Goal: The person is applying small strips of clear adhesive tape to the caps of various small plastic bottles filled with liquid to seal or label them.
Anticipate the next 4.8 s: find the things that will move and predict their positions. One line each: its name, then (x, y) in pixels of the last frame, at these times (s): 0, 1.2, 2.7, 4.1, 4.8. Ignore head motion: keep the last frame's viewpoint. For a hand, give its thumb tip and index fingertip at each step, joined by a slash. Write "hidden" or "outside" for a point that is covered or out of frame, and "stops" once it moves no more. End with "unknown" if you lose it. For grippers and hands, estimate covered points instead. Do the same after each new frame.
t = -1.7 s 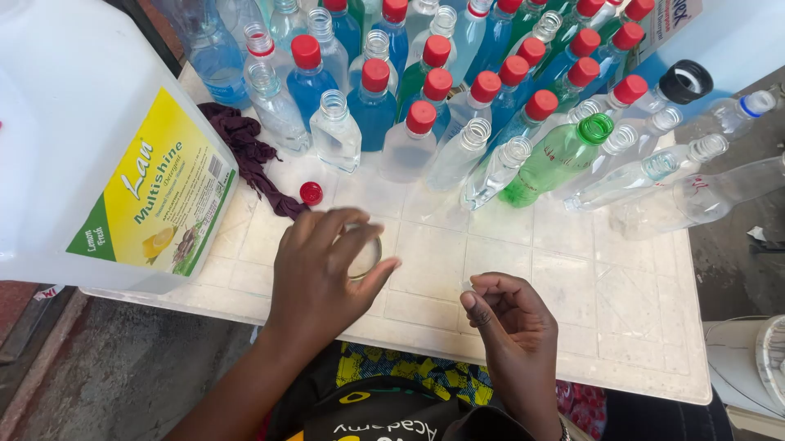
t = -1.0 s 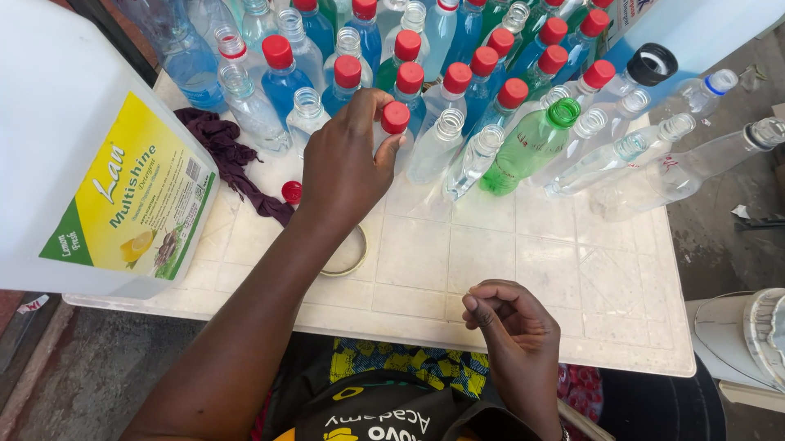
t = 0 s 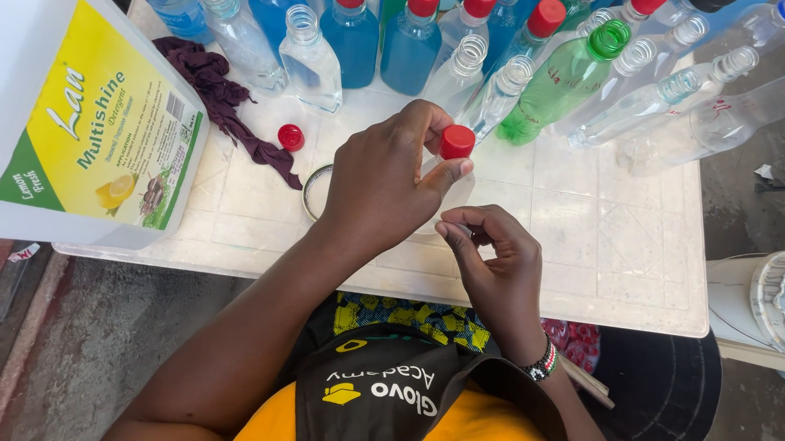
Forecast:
clear bottle with red cap: (446, 175) (450, 178) (475, 218) (606, 158) (606, 158)
uncapped frosted bottle: (451, 81) (451, 81) (451, 81) (441, 92) (444, 163)
left hand: (463, 164)/(444, 137) (462, 175)/(445, 135) (487, 222)/(490, 182) (449, 113)/(430, 74) (431, 186)/(434, 134)
right hand: (443, 224)/(443, 223) (445, 210)/(480, 185) (467, 227)/(477, 216) (583, 188)/(639, 180) (595, 197)/(663, 198)

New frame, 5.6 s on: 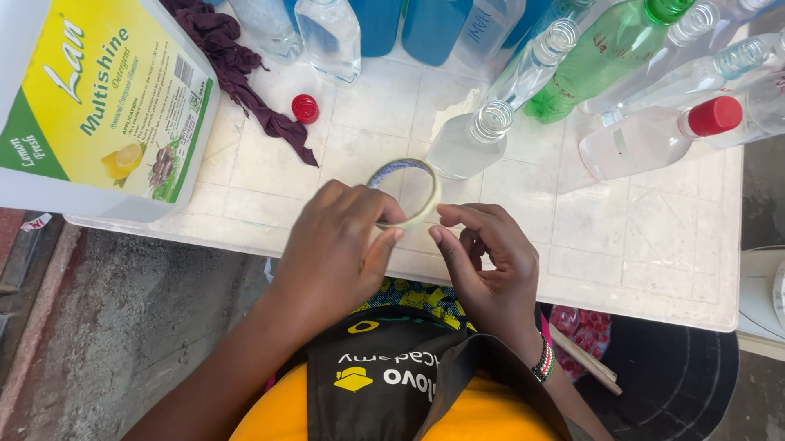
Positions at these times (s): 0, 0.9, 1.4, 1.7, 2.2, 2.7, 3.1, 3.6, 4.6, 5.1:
roll of adhesive tape: (402, 194) (425, 222) (437, 240) (416, 221) (413, 217) (421, 223) (430, 228) (421, 220) (383, 175) (383, 175)
small strip of tape: hidden hidden hidden hidden hidden hidden hidden hidden (457, 184) (453, 163)
left hand: (394, 237)/(395, 224) (435, 254)/(429, 247) (439, 260)/(440, 252) (434, 250)/(418, 248) (437, 245)/(428, 241) (430, 245)/(423, 250) (431, 247)/(425, 255) (404, 232)/(410, 239) (446, 183)/(443, 177) (444, 155)/(437, 154)
right hand: (434, 227)/(443, 208) (468, 257)/(465, 259) (486, 242)/(483, 255) (475, 259)/(474, 280) (444, 245)/(458, 217) (448, 248)/(449, 255) (437, 248)/(439, 252) (450, 268)/(448, 272) (464, 188)/(482, 187) (462, 163)/(482, 172)

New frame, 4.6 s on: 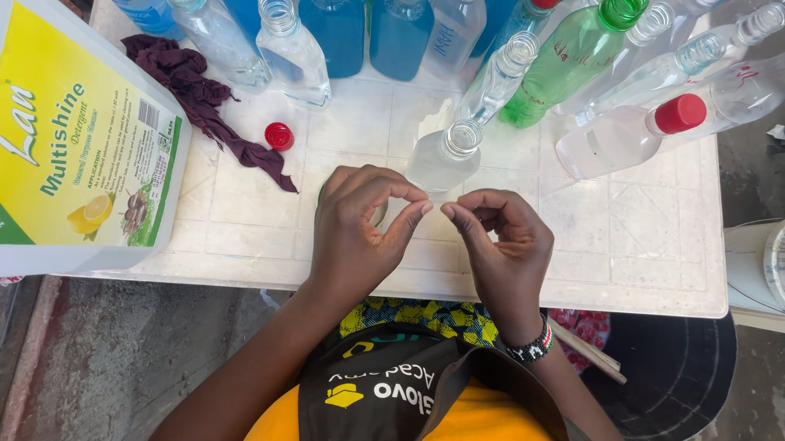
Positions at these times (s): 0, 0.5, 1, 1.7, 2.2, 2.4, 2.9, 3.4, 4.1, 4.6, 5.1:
uncapped frosted bottle: (444, 158) (444, 158) (447, 157) (446, 157) (445, 158) (444, 157) (458, 171) (682, 196) (683, 160) stops
uncapped clear flat bottle: (292, 54) (292, 54) (292, 54) (292, 54) (292, 54) (292, 54) (292, 54) (292, 54) (292, 54) (292, 54) (323, 79)
small strip of tape: (437, 203) (432, 182) hidden hidden hidden hidden hidden hidden hidden hidden hidden
left hand: (425, 204)/(421, 199) (421, 176)/(414, 176) (413, 166)/(404, 169) (429, 171)/(426, 127) (421, 167)/(424, 132) (416, 166)/(423, 131) (420, 176)/(432, 139) (377, 219)/(386, 195) (366, 213)/(372, 192) (298, 53)/outside (335, 70)/(320, 27)
right hand: (444, 206)/(463, 203) (441, 180)/(462, 187) (451, 182)/(484, 146) (455, 181)/(478, 148) (468, 176)/(479, 141) (475, 178)/(481, 134) (444, 176)/(479, 130) (699, 175)/(730, 186) (749, 189)/outside (632, 291)/(647, 227) (577, 291)/(580, 256)

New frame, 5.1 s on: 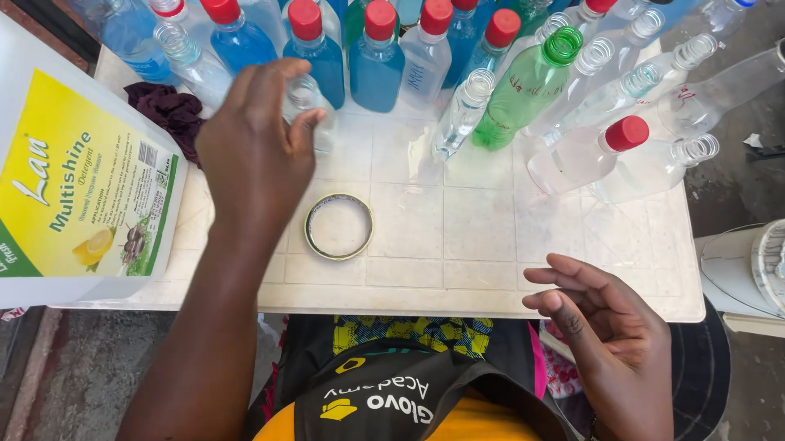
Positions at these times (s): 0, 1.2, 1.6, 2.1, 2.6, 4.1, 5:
roll of adhesive tape: (339, 227) (339, 227) (338, 226) (389, 238) (384, 252) (398, 247) (406, 248)
uncapped clear flat bottle: (309, 113) (418, 158) stops
left hand: (317, 105)/(302, 70) (383, 200)/(344, 157) (312, 263)/(327, 248) (378, 271)/(383, 262) (392, 289)/(396, 281) (405, 284)/(410, 272) (409, 286)/(416, 271)
right hand: (546, 294)/(549, 263) (521, 274)/(518, 238) (435, 267)/(430, 240) (411, 268)/(422, 247) (416, 277)/(422, 260) (428, 272)/(436, 255) (441, 261)/(444, 253)

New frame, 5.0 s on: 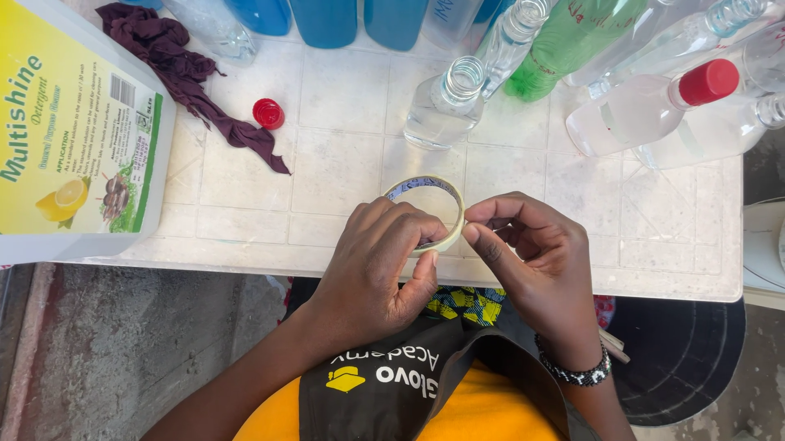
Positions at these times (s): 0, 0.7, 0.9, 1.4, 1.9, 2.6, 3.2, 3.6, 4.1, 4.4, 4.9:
roll of adhesive tape: (426, 213) (427, 215) (424, 214) (423, 217) (425, 215) (414, 218) (395, 215) (401, 223) (404, 230) (398, 237) (323, 180)
left hand: (427, 256)/(438, 240) (434, 260)/(446, 242) (433, 258)/(445, 239) (432, 264)/(447, 245) (433, 258)/(443, 242) (434, 247)/(438, 225) (426, 242)/(408, 237) (425, 242)/(432, 232) (421, 242)/(429, 242) (419, 244)/(415, 256) (344, 206)/(361, 193)
right hand: (465, 229)/(469, 220) (485, 235)/(480, 238) (482, 230)/(475, 232) (483, 233)/(481, 242) (482, 244)/(480, 247) (465, 224)/(460, 228) (470, 240)/(468, 245) (456, 244)/(479, 210) (440, 241)/(442, 248) (423, 249)/(425, 254) (448, 229)/(449, 221)

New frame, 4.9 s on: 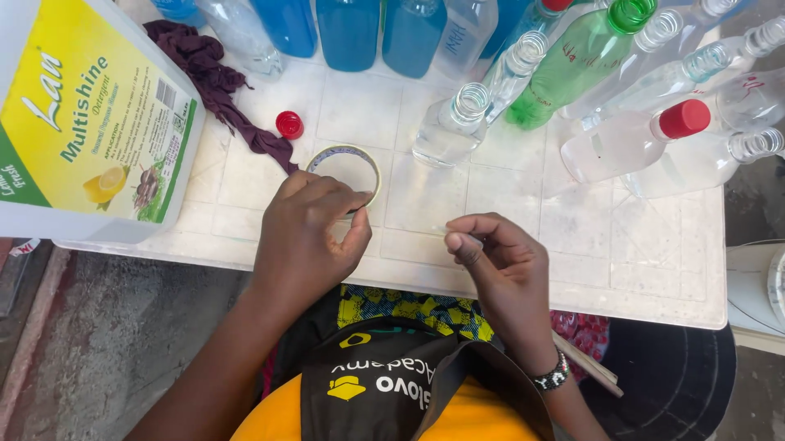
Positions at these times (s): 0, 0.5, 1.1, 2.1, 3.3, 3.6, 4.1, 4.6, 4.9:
uncapped clear flat bottle: (451, 127) (451, 127) (451, 127) (445, 125) (446, 125) (447, 126) (446, 130) (520, 179) (572, 150)
small strip of tape: (451, 233) (452, 221) (435, 156) hidden hidden hidden hidden hidden hidden
left hand: (355, 211)/(370, 200) (435, 218)/(432, 208) (420, 147)/(414, 148) (442, 158)/(415, 92) (423, 136)/(425, 111) (420, 133)/(424, 114) (413, 132)/(425, 118) (460, 174)/(471, 149) (407, 170)/(416, 140)
right hand: (449, 237)/(450, 230) (441, 223)/(454, 198) (444, 152)/(459, 165) (453, 157)/(477, 134) (441, 152)/(471, 127) (460, 154)/(476, 131) (442, 156)/(483, 105) (506, 196)/(547, 173) (557, 163)/(595, 154)

